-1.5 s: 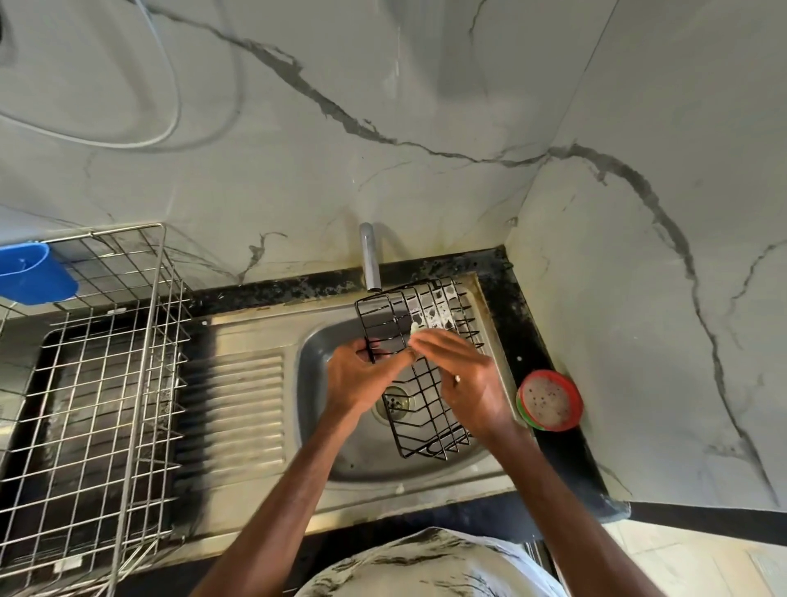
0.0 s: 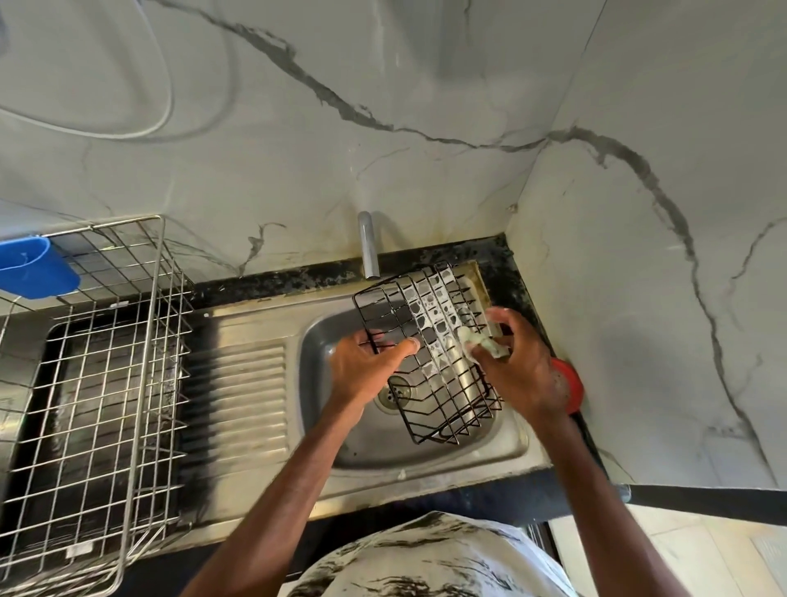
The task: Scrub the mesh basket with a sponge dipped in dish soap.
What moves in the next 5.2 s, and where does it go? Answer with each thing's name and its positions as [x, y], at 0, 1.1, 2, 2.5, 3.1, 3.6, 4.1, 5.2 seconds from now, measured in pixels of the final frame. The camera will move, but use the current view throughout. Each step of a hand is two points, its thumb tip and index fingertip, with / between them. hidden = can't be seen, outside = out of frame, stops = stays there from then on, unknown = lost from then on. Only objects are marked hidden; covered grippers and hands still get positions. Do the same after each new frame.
black wire mesh basket: [430, 353] [431, 352] [434, 350] [429, 348] [426, 352] [429, 354] [426, 355] [424, 368]
pale green soapy sponge: [481, 342] [469, 317] [444, 351] [438, 377] [447, 371] [461, 388] [474, 389] [502, 353]
left hand: [419, 343]/[397, 345] [387, 308]/[389, 342] [370, 302]/[374, 316] [366, 304]/[376, 326] [361, 312]/[365, 324] [365, 315]/[373, 334] [362, 323]/[373, 340] [347, 339]/[358, 350]
right hand: [472, 343]/[486, 310] [480, 318]/[471, 301] [474, 370]/[439, 358] [459, 396]/[420, 382] [485, 384]/[445, 371] [500, 432]/[455, 411] [504, 443]/[461, 414] [534, 372]/[505, 337]

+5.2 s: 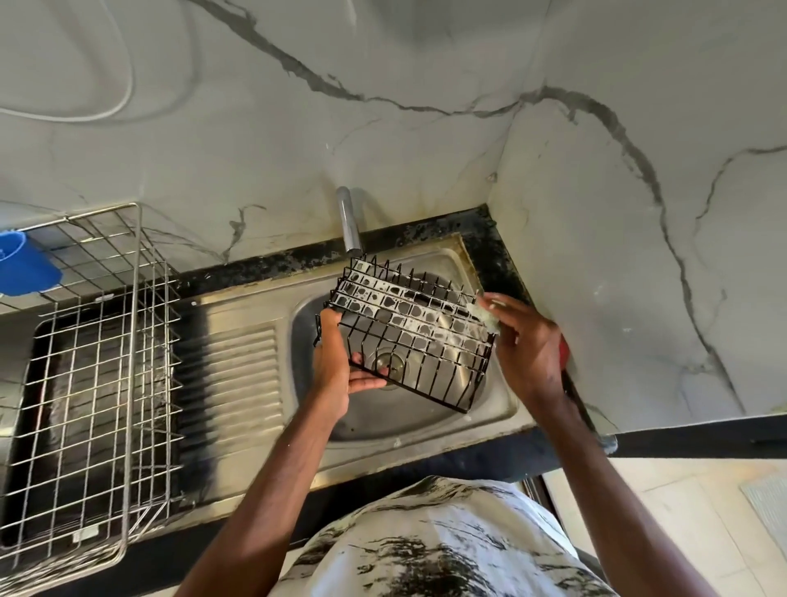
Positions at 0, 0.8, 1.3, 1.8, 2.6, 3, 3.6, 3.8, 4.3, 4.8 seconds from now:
black wire mesh basket: [409, 334] [415, 331] [411, 331] [419, 331] [427, 327] [423, 336] [424, 333] [425, 331] [419, 331] [426, 333]
pale green soapy sponge: [484, 313] [469, 299] [448, 282] [466, 296] [416, 333] [449, 316] [478, 300] [470, 293] [437, 301] [448, 287]
left hand: [332, 308]/[345, 322] [385, 318]/[373, 336] [418, 334]/[375, 313] [428, 337]/[380, 310] [423, 349]/[387, 322] [438, 348]/[387, 318] [433, 348]/[382, 316] [431, 349]/[380, 317] [437, 355]/[388, 311] [442, 364]/[397, 312]
right hand: [516, 329]/[486, 296] [486, 302]/[479, 277] [467, 290]/[446, 269] [471, 297]/[462, 286] [422, 344]/[400, 334] [467, 306]/[451, 294] [502, 292]/[479, 282] [492, 293]/[470, 280] [454, 287]/[436, 284] [462, 279]/[442, 272]

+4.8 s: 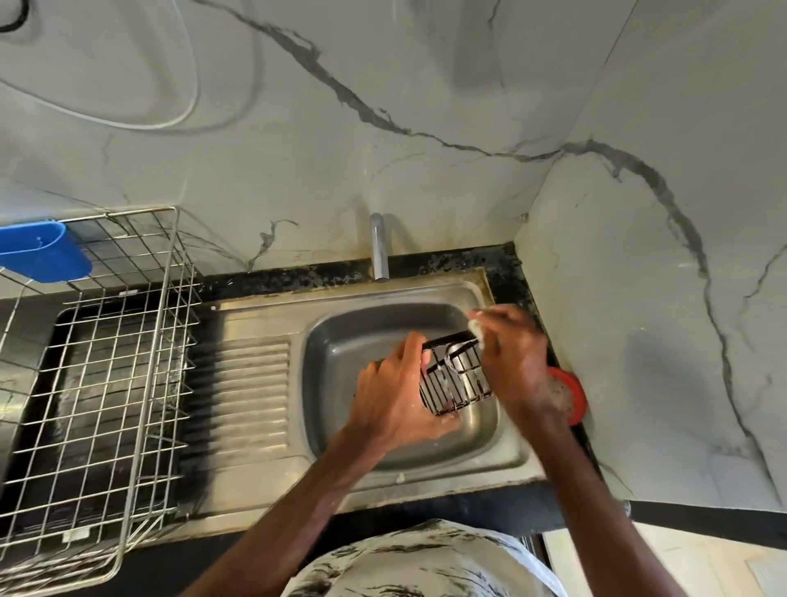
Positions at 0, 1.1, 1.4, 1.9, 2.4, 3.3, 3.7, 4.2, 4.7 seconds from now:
black wire mesh basket: [450, 375] [458, 351] [445, 364] [430, 349] [428, 357] [418, 360] [402, 388] [400, 390] [405, 386]
pale green soapy sponge: [476, 330] [447, 386] [455, 333] [499, 357] [491, 350] [460, 354] [437, 377] [442, 363] [434, 382]
left hand: [463, 410]/[422, 350] [463, 388]/[422, 333] [460, 394]/[426, 334] [428, 376]/[394, 331] [423, 384]/[392, 336] [398, 370]/[387, 349] [393, 321]/[396, 350] [390, 327]/[379, 368] [382, 321]/[376, 363]
right hand: [491, 324]/[472, 314] [461, 392]/[444, 370] [475, 318]/[457, 303] [523, 348]/[508, 331] [515, 348]/[501, 324] [450, 344]/[439, 329] [443, 366]/[420, 355] [458, 350]/[442, 327] [433, 393]/[417, 375]

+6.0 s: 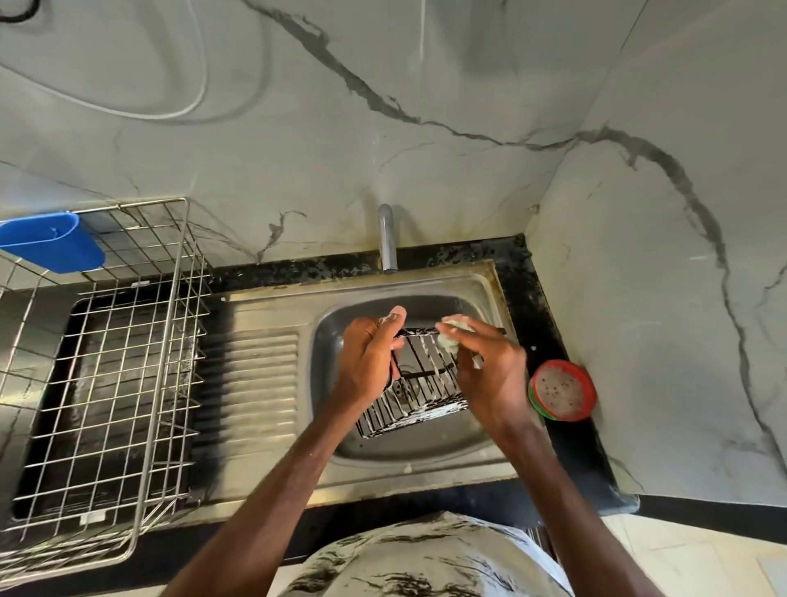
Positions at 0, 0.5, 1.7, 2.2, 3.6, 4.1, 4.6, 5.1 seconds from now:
black wire mesh basket: [418, 379] [419, 371] [433, 350] [440, 346] [433, 342] [435, 344] [432, 341] [435, 351]
pale green soapy sponge: [453, 335] [480, 327] [425, 343] [421, 358] [472, 330] [484, 321] [487, 303] [525, 307]
left hand: [400, 310]/[393, 357] [413, 320]/[387, 357] [395, 304]/[380, 343] [395, 298]/[380, 339] [369, 289]/[357, 324] [375, 296]/[376, 321] [373, 293]/[371, 317] [371, 301]/[369, 325]
right hand: [467, 343]/[448, 321] [494, 339]/[478, 318] [438, 349]/[421, 327] [448, 372]/[419, 357] [478, 350]/[455, 335] [527, 334]/[498, 308] [502, 325]/[479, 308] [547, 315]/[539, 291]

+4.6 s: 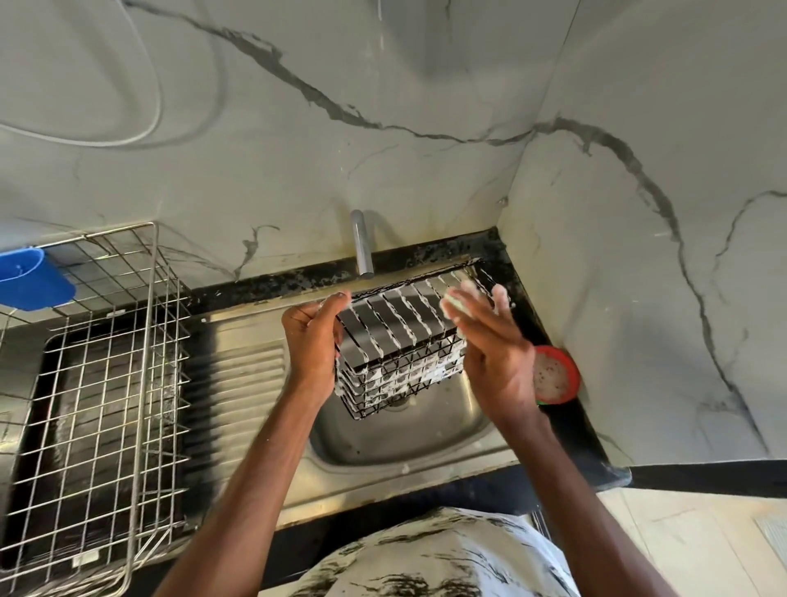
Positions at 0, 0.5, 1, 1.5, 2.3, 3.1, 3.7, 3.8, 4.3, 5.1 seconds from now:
black wire mesh basket: [413, 338] [417, 348] [411, 349] [427, 347] [418, 380] [404, 379] [405, 380] [407, 378] [407, 380] [395, 364]
pale green soapy sponge: [461, 295] [500, 296] [499, 312] [503, 305] [488, 320] [436, 325] [429, 325] [467, 317] [424, 337] [433, 340]
left hand: [350, 298]/[350, 321] [349, 305]/[349, 329] [341, 311]/[348, 333] [383, 341]/[374, 359] [409, 322]/[416, 342] [395, 312]/[396, 355] [392, 311]/[397, 354] [384, 314]/[394, 342] [391, 301]/[396, 344] [354, 297]/[361, 334]
right hand: [478, 316]/[454, 302] [521, 302]/[511, 279] [506, 320]/[489, 308] [513, 311]/[491, 285] [498, 311]/[482, 291] [455, 335]/[441, 309] [461, 330]/[437, 313] [490, 331]/[470, 308] [455, 361]/[422, 331] [452, 356]/[425, 338]

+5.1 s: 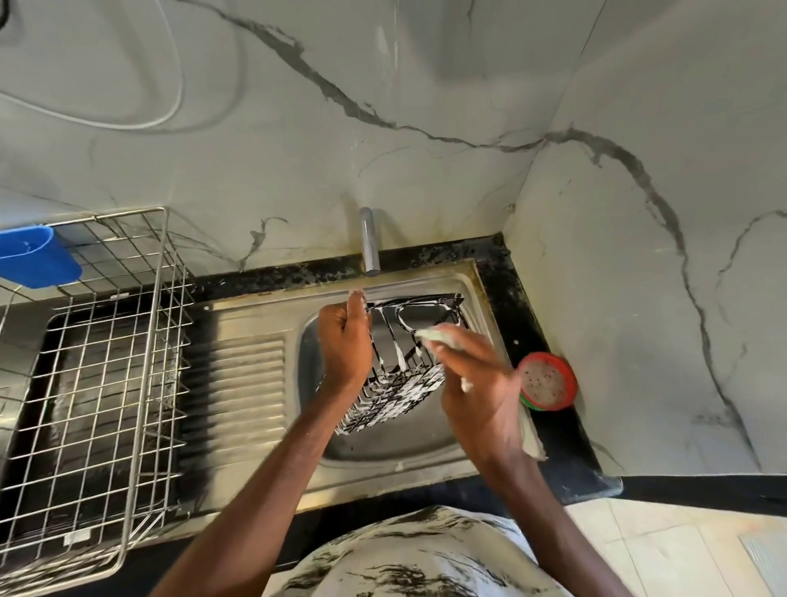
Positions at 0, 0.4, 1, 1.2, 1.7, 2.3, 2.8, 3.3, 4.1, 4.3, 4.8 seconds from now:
black wire mesh basket: [397, 361] [397, 359] [406, 364] [412, 376] [407, 372] [402, 370] [392, 360] [394, 356] [401, 364] stops
pale green soapy sponge: [437, 338] [450, 339] [470, 332] [474, 304] [490, 315] [464, 327] [469, 339] [436, 338] [430, 322] [392, 319] [380, 321]
left hand: [361, 292]/[366, 329] [367, 288]/[365, 331] [353, 291]/[358, 305] [364, 301]/[370, 325] [356, 295]/[360, 316] [344, 303]/[358, 321] [334, 301]/[350, 320] [349, 324]/[353, 344] [370, 320]/[380, 338] stops
right hand: [455, 356]/[429, 336] [472, 355]/[445, 340] [486, 345]/[467, 333] [500, 320]/[473, 303] [511, 330]/[491, 315] [485, 352]/[465, 327] [475, 344]/[473, 318] [435, 341]/[417, 333] [437, 328]/[428, 313] [403, 329]/[393, 314] [394, 336]/[379, 310]

